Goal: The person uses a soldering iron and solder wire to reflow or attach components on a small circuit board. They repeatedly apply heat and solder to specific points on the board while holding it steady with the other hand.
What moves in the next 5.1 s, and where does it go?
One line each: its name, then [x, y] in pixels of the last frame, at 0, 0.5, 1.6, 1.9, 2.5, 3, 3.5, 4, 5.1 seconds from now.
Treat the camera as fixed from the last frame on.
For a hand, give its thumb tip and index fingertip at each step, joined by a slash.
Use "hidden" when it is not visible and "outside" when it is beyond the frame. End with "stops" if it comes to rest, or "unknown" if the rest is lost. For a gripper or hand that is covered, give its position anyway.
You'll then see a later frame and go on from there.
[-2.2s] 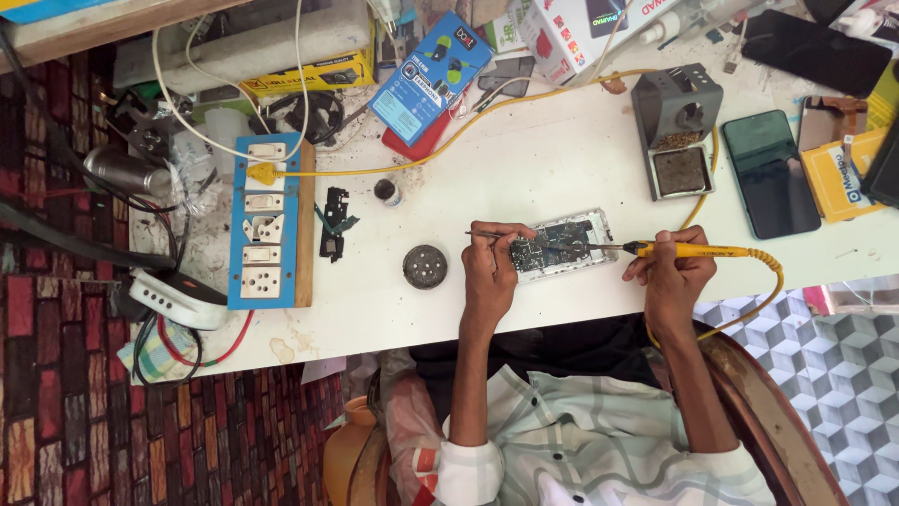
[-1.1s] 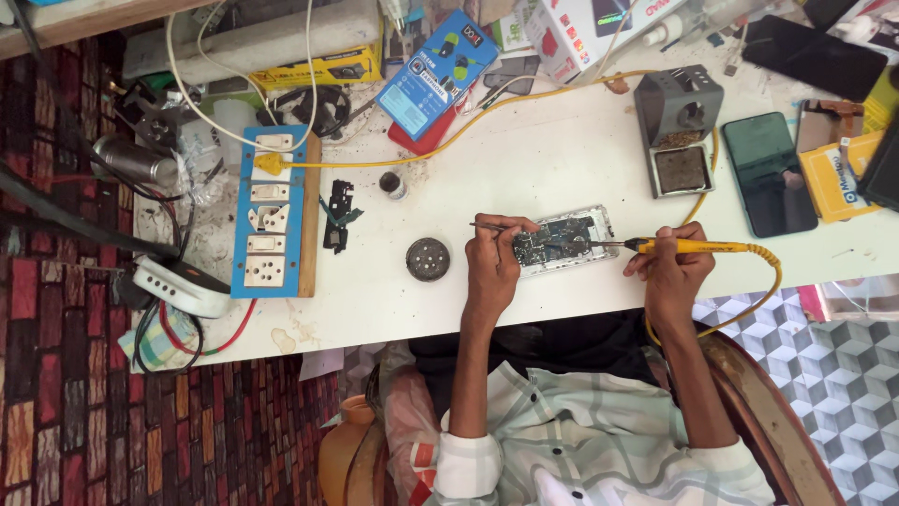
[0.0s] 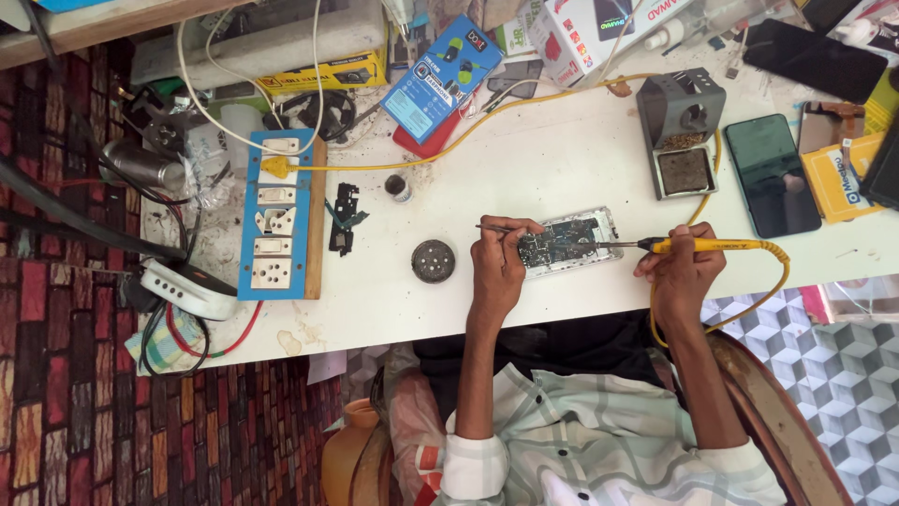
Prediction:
right hand: [680, 227]/[676, 243] [707, 223]/[701, 234] [679, 232]/[686, 242] [682, 228]/[686, 241] [681, 228]/[683, 239] [676, 228]/[680, 239] [678, 230]/[685, 242] [679, 231]/[685, 243] [687, 230]/[672, 237]

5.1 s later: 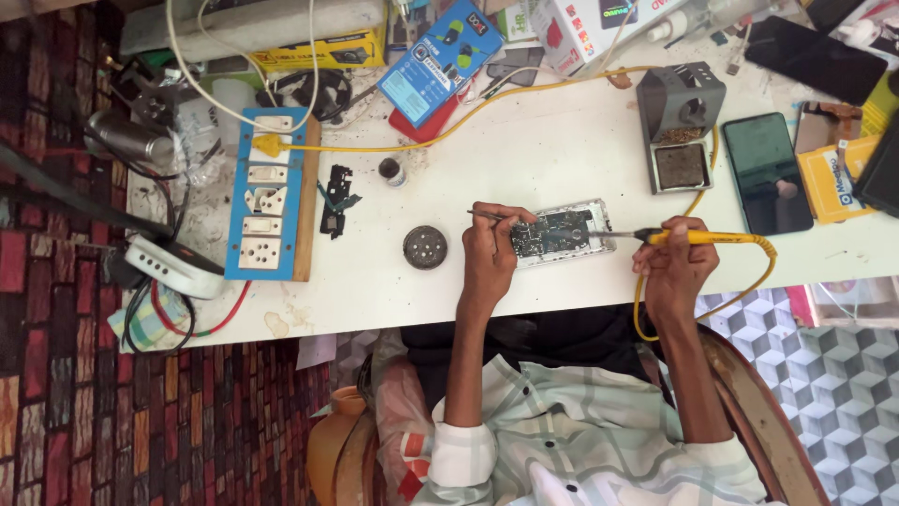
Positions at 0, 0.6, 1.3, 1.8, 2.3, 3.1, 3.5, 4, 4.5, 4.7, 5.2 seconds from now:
right hand: [681, 223]/[666, 230] [668, 222]/[654, 231] [666, 221]/[653, 232] [662, 219]/[649, 230] [663, 218]/[650, 229] [659, 219]/[647, 229] [660, 218]/[648, 231] [666, 220]/[654, 232] [667, 217]/[656, 228] stops

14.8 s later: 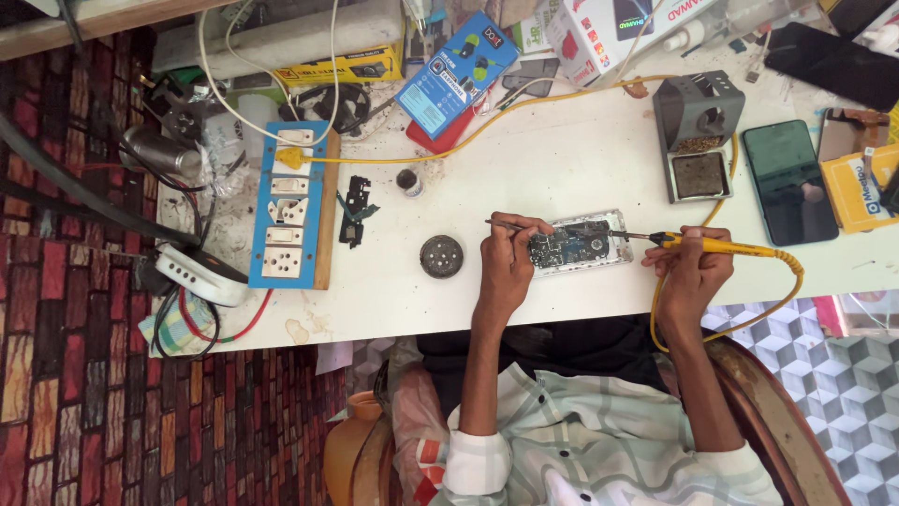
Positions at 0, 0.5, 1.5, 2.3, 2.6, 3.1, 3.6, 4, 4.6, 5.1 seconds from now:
right hand: [696, 229]/[688, 234] [693, 233]/[684, 237] [708, 227]/[697, 240] [707, 236]/[704, 243] [700, 234]/[698, 250] [692, 231]/[692, 242] stops

